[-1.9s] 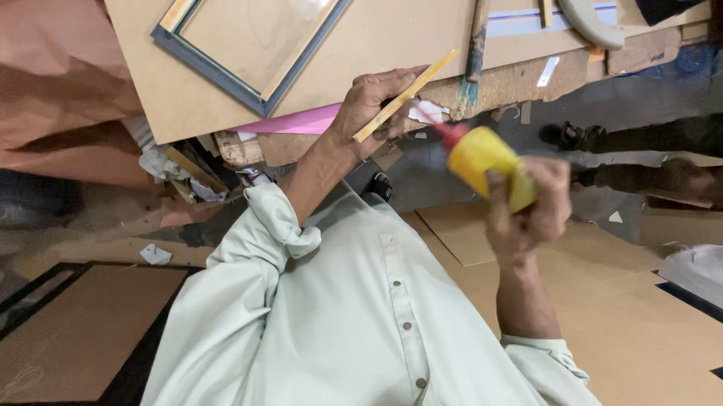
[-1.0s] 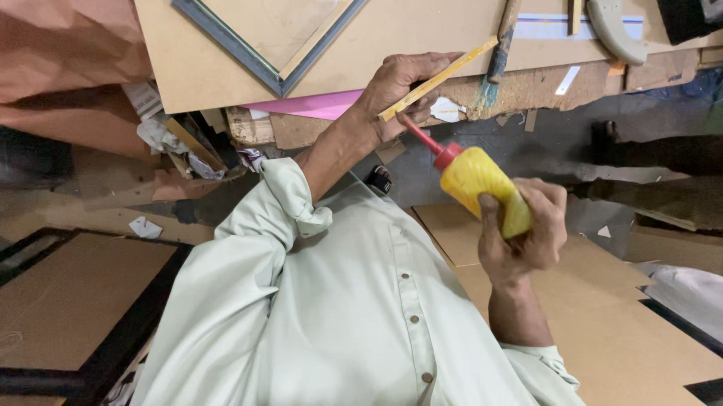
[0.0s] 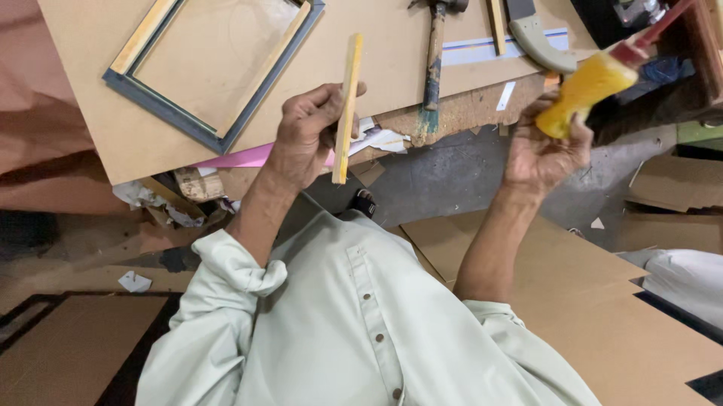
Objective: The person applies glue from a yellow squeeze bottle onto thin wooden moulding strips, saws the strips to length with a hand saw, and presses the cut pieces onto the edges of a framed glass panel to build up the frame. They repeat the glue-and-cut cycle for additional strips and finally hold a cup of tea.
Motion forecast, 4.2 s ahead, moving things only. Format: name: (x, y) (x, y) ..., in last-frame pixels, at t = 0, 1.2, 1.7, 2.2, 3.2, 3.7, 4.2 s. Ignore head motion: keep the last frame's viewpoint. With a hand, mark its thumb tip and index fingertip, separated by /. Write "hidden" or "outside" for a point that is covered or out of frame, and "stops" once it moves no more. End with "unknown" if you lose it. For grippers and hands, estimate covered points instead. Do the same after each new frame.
yellow glue squeeze bottle with red nozzle: (591, 87) (471, 24) (469, 23) (473, 21) (476, 33) stops
short thin wooden moulding strip: (347, 108) (190, 109) (194, 111) hidden (192, 110) stops
dark picture frame with glass and wooden lining: (215, 54) (215, 54) (215, 54) (215, 54) (215, 54) (215, 54) (180, 23)
left hand: (342, 95)/(363, 89) (154, 82)/(159, 87) (164, 90)/(168, 88) unknown
right hand: (576, 116)/(580, 88) (462, 28)/(481, 11) (462, 26)/(483, 8) (467, 37)/(496, 21) (371, 93)/(389, 90) (338, 12)/outside outside

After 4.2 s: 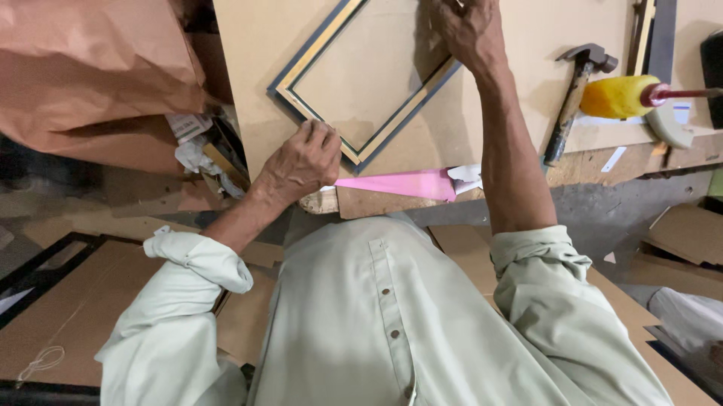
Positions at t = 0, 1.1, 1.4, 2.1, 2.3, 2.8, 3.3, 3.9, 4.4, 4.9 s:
short thin wooden moulding strip: (317, 122) (318, 129) (314, 130) (319, 130) (314, 128) (422, 79) outside outside hidden hidden
dark picture frame with glass and wooden lining: (373, 68) (377, 68) (376, 65) (378, 65) (369, 63) outside outside outside hidden hidden
left hand: (324, 153)/(323, 139) outside (353, 3)/outside (358, 2)/outside (317, 13)/(313, 21) outside outside outside unknown
right hand: (447, 1)/outside (443, 92)/(462, 86) (427, 98)/(446, 87) (429, 97)/(444, 101) (407, 112)/(416, 111) (570, 36)/(557, 10) outside outside outside outside

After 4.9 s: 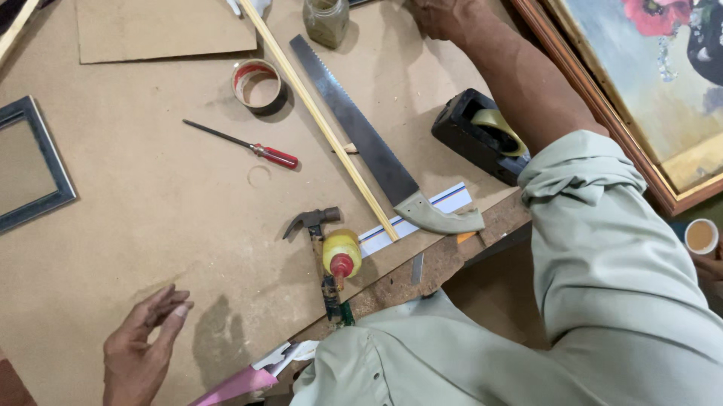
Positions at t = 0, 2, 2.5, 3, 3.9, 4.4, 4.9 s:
white cup of tea: (699, 237) (699, 237) (699, 237) (699, 237) (430, 149) hidden hidden
left hand: (179, 312)/(171, 286) outside/(152, 386) (222, 341)/(209, 289) (342, 226)/(370, 192) (368, 222)/(366, 210) unknown

